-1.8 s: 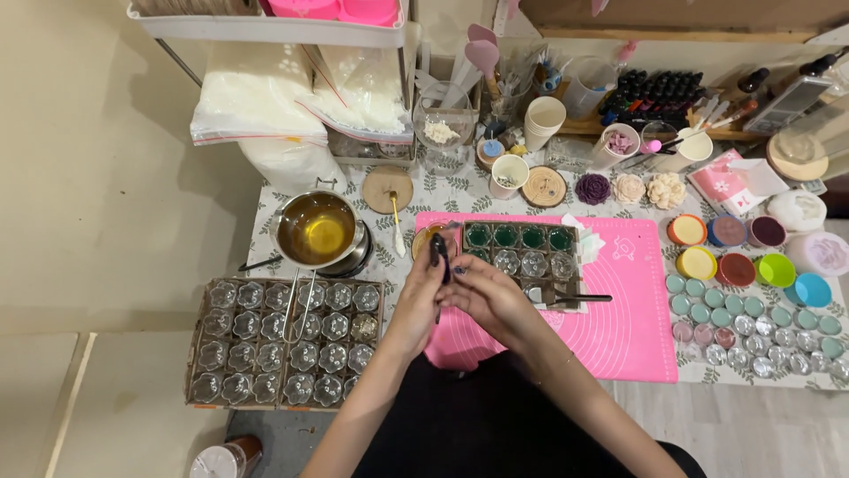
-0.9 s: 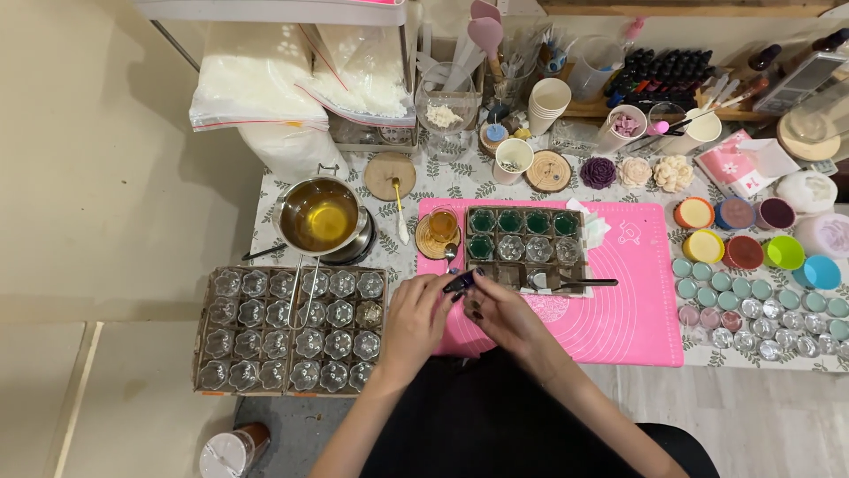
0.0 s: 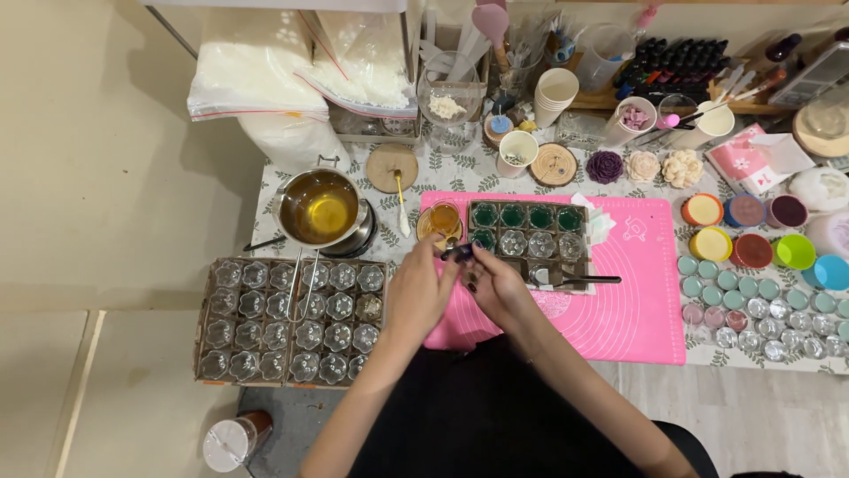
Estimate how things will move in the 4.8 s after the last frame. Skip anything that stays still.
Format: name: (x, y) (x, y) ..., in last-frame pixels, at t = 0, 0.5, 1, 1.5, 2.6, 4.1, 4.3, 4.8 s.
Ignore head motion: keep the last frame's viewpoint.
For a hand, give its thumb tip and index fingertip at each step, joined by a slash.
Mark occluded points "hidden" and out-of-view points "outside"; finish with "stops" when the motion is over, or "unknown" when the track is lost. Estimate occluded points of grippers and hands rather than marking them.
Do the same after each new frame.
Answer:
small dark dye bottle: (463, 252) (452, 247) (447, 239) (472, 211) (460, 196) (515, 226) (537, 225) (628, 177)
black bottle cap: (447, 255) (438, 248) (428, 244) (417, 240) (385, 255) (495, 227) (522, 232) (611, 174)
left hand: (451, 253)/(437, 245) (436, 241)/(440, 268) (436, 244)/(421, 239) (405, 231)/(421, 259) (371, 249)/(392, 273) (490, 234)/(492, 217) (528, 227)/(522, 183) (622, 165)/(604, 182)
right hand: (479, 248)/(466, 250) (469, 247)/(456, 247) (465, 236)/(452, 238) (487, 208)/(476, 207) (461, 198)/(461, 200) (525, 230)/(515, 229) (551, 228)/(545, 226) (632, 186)/(622, 185)

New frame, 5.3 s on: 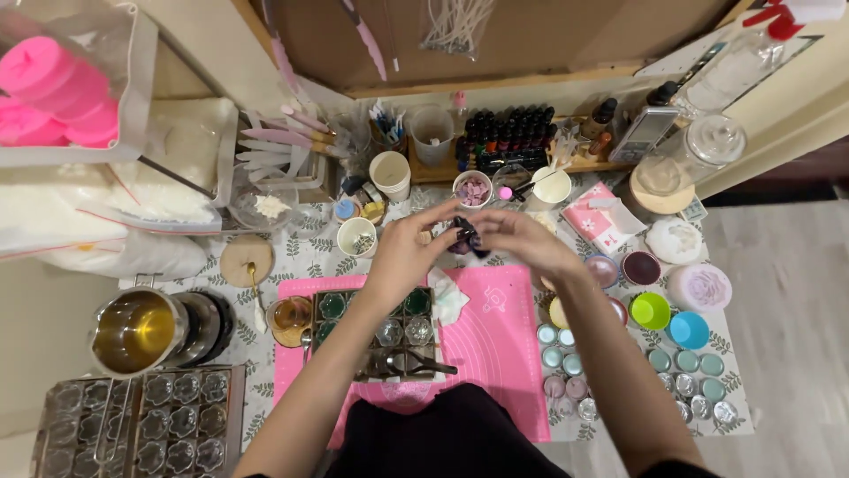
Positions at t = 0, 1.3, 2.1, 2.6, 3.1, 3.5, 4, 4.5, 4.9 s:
gold spoon with white handle: (256, 297) (256, 297) (256, 297) (224, 332) (269, 306) (274, 299) (273, 294) stops
left hand: (458, 234)/(458, 196) (190, 359)/(202, 354) (112, 429)/(75, 406) outside (200, 383)/(183, 351) (186, 394)/(168, 365) (190, 384)/(171, 359) (194, 377)/(172, 354) (193, 377)/(174, 352)
right hand: (478, 243)/(465, 228) (431, 176)/(437, 154) (267, 319)/(263, 306) (239, 356)/(238, 341) (272, 310)/(273, 298) (273, 303)/(277, 296) (271, 295)/(274, 289) stops

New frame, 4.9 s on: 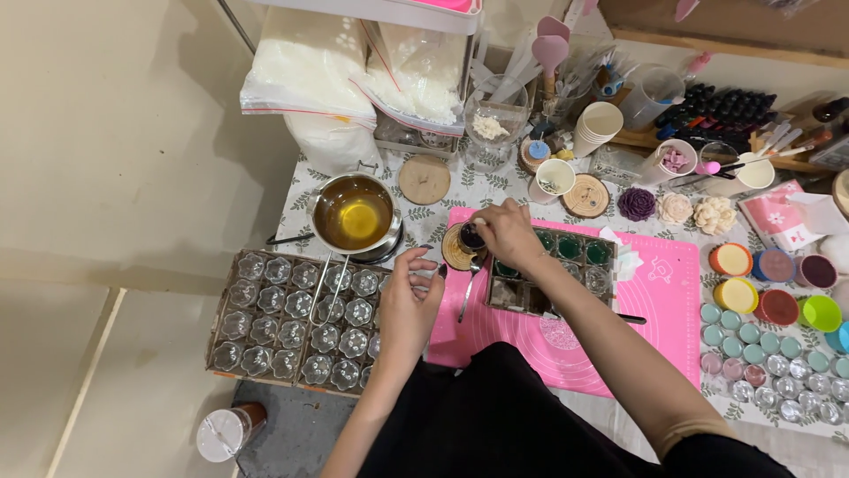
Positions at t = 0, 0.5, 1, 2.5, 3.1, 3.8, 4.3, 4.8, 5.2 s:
gold spoon with white handle: (479, 223) (476, 220) (479, 220) (478, 222) (478, 220) (476, 222) (478, 223) (502, 231) (519, 232)
left hand: (438, 278)/(423, 251) (439, 279)/(425, 253) (439, 280)/(425, 253) (447, 284)/(435, 253) (442, 282)/(429, 258) (434, 285)/(420, 258) (438, 284)/(424, 258) (448, 285)/(433, 259) (462, 296)/(453, 282)
right hand: (479, 223)/(477, 220) (476, 223)/(474, 220) (479, 224)/(479, 221) (478, 223)/(477, 220) (480, 223)/(477, 219) (477, 225)/(475, 220) (477, 226)/(476, 221) (509, 240)/(501, 226) (525, 237)/(524, 222)

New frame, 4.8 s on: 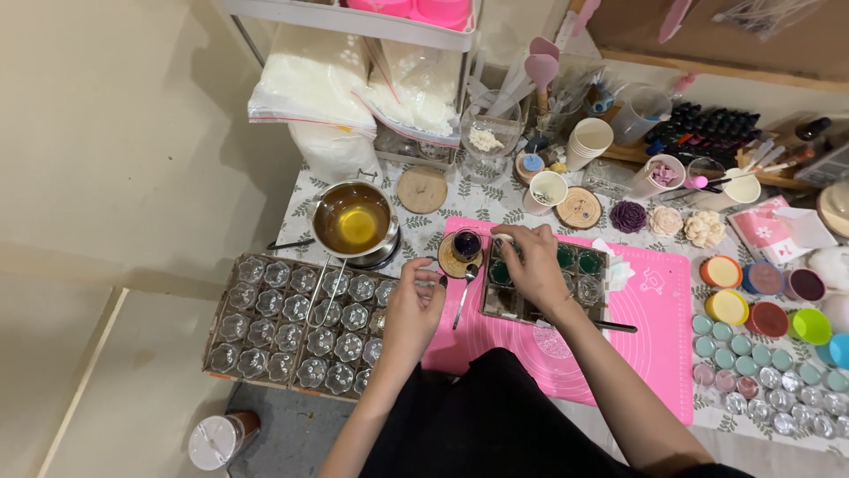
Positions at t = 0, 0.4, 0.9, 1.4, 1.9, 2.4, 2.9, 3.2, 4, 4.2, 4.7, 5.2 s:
gold spoon with white handle: (496, 236) (511, 238) (546, 259) (674, 317) (710, 284) (654, 237) (587, 227) (554, 232) (527, 256) (532, 247) (531, 250) (569, 225)
white paper tissue: (616, 268) (616, 268) (616, 268) (616, 277) (628, 259) (652, 240) (589, 221) (552, 213) (511, 220) (518, 215) (512, 217) (525, 213)
left hand: (442, 287)/(428, 261) (456, 298)/(448, 285) (504, 337)/(486, 352) (614, 257)/(625, 253) (623, 250)/(624, 246) (623, 239)/(628, 237) (563, 226)/(567, 211) (527, 226)/(544, 218) (498, 214)/(503, 209) (506, 214)/(510, 206) (501, 211)/(498, 226) (495, 218)/(508, 218)
right hand: (502, 245)/(495, 231) (519, 242)/(518, 229) (590, 263)/(581, 255) (723, 342)/(714, 331) (772, 320)/(759, 307) (715, 272)/(699, 261) (646, 264)/(629, 254) (601, 265)/(588, 253) (556, 282)/(550, 278) (571, 281)/(559, 274) (568, 284)/(558, 279) (608, 278)/(594, 269)

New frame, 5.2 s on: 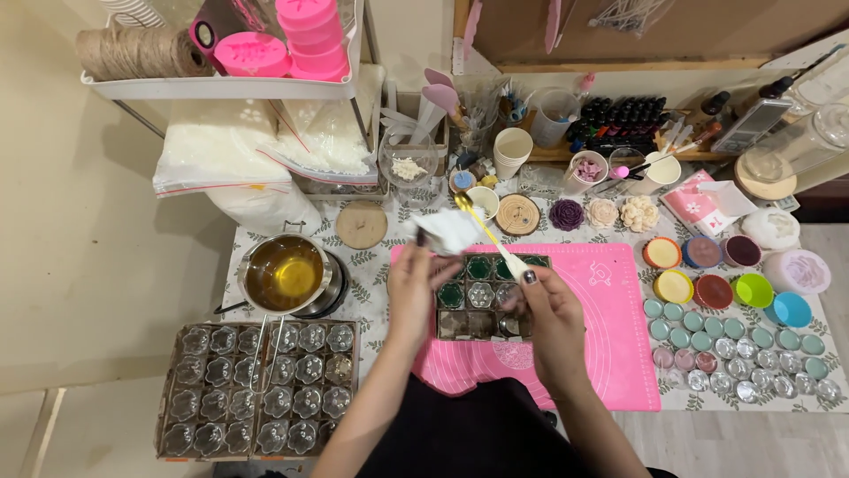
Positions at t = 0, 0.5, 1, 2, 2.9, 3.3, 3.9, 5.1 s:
gold spoon with white handle: (491, 235) (503, 270) (677, 291) (610, 297) (583, 292) stops
white paper tissue: (448, 231) (493, 240) (593, 271) (577, 273) stops
small glass cup of wax: (408, 268) (408, 268) (408, 268) (408, 268) (405, 272) (402, 270) (403, 271) (412, 287)
silver metal spoon: (415, 314) (415, 314) (415, 314) (415, 314) (415, 314) (415, 314) (417, 318) (529, 306)
left hand: (419, 242)/(434, 238) (476, 243)/(487, 244) (587, 263)/(582, 254) (584, 238)/(590, 223) (415, 286)/(384, 260) (413, 282)/(388, 258) (415, 282)/(390, 258) (421, 301)/(402, 274)
right hand: (528, 281)/(516, 274) (520, 295)/(520, 285) (701, 324)/(693, 317) (629, 329)/(634, 309) (589, 309)/(595, 300) (560, 328)/(579, 322) (408, 364)/(403, 351) (562, 307)/(546, 303)

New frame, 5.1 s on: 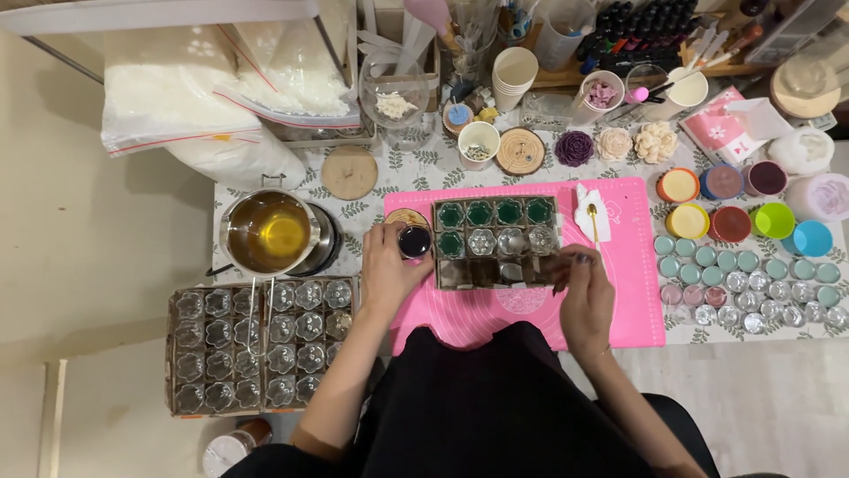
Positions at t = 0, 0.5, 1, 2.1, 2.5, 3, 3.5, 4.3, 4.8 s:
small glass cup of wax: (414, 242) (453, 256) (468, 267) (463, 272) (467, 271) (467, 271) (468, 266) stops
silver metal spoon: (541, 258) (506, 249) (531, 243) (528, 240) (552, 240) (548, 241) (552, 240) (575, 241) (579, 241)
left hand: (425, 256)/(401, 228) (464, 274)/(439, 240) (479, 283)/(458, 247) (475, 289)/(455, 255) (478, 287)/(457, 254) (476, 290)/(457, 255) (480, 286)/(453, 255) stops
right hand: (578, 258)/(561, 253) (519, 248)/(508, 243) (574, 233)/(558, 233) (566, 228)/(549, 231) (591, 231)/(573, 233) (584, 232)/(566, 236) (590, 232)/(572, 236) (613, 236)/(595, 238) (622, 236)/(603, 238)

